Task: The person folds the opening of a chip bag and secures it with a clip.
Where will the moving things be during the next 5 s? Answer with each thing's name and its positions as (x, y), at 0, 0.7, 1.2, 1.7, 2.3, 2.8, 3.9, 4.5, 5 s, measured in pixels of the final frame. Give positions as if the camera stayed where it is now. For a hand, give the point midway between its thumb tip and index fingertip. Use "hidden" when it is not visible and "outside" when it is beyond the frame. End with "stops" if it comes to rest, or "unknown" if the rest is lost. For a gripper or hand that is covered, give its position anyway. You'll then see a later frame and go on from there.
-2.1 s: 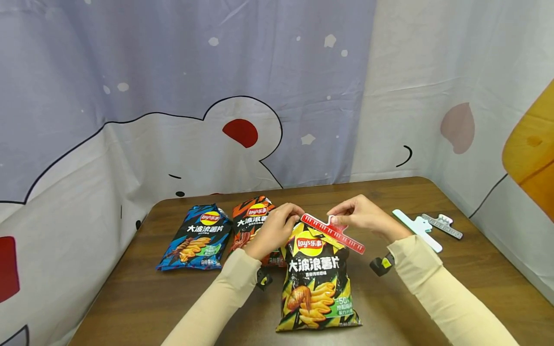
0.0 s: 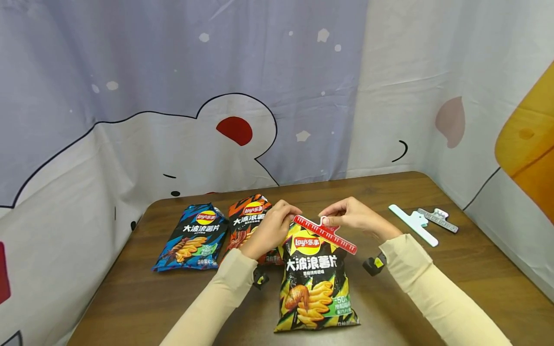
right hand: (320, 218) (320, 220) (320, 220) (320, 220) (320, 220) (320, 220) (325, 220) (331, 229) (335, 245)

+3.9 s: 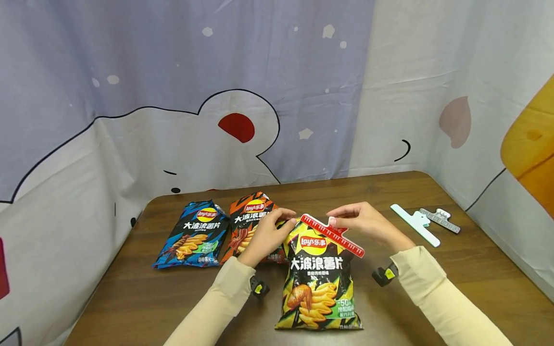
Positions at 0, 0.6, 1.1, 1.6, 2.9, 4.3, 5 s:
yellow and black chip bag: (319, 277) (318, 278) (318, 279) (322, 273) (329, 237) (334, 228) (333, 228)
red bag clip: (333, 235) (333, 235) (332, 235) (335, 229) (338, 199) stops
left hand: (296, 216) (295, 219) (294, 220) (290, 214) (292, 203) (310, 212) (304, 210)
right hand: (328, 219) (333, 228) (337, 245) (339, 236) (344, 205) (352, 204) (351, 201)

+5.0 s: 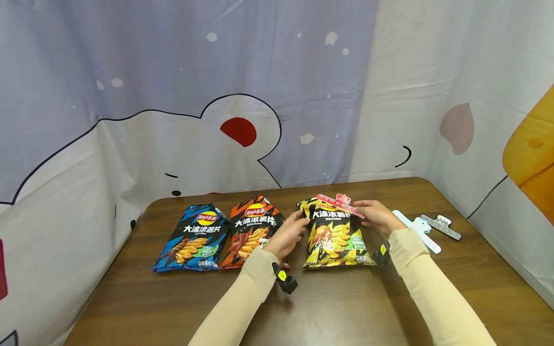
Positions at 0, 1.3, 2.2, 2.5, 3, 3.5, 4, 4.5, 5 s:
left hand: (305, 214) (271, 202) (242, 204) (236, 205) stops
right hand: (352, 206) (352, 188) (316, 197) (307, 203) (297, 211) (287, 219) (284, 223) stops

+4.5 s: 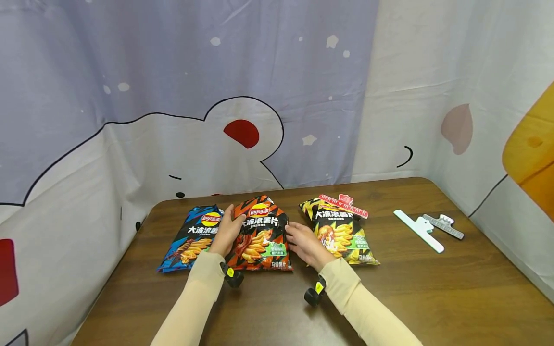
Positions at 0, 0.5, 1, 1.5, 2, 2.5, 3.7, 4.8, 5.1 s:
red-orange and black chip bag: (259, 235) (259, 235) (259, 237) (259, 239) (259, 240) (260, 243) (270, 258) (275, 266) (275, 267)
left hand: (239, 208) (238, 207) (237, 207) (237, 207) (238, 209) (239, 201) (267, 202) (273, 215) (271, 215)
right hand: (286, 224) (287, 223) (285, 224) (285, 226) (285, 231) (285, 233) (295, 239) (299, 244) (299, 243)

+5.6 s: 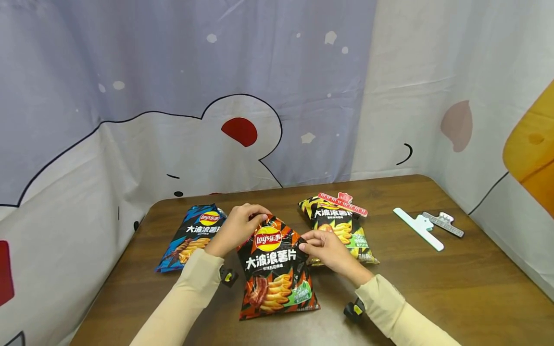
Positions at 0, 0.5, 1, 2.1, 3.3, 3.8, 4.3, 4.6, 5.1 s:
red-orange and black chip bag: (274, 267) (277, 269) (278, 270) (279, 272) (281, 275) stops
left hand: (270, 215) (273, 218) (273, 219) (272, 220) (273, 225) stops
right hand: (299, 243) (300, 243) (301, 244) (301, 244) (303, 247) (304, 250) stops

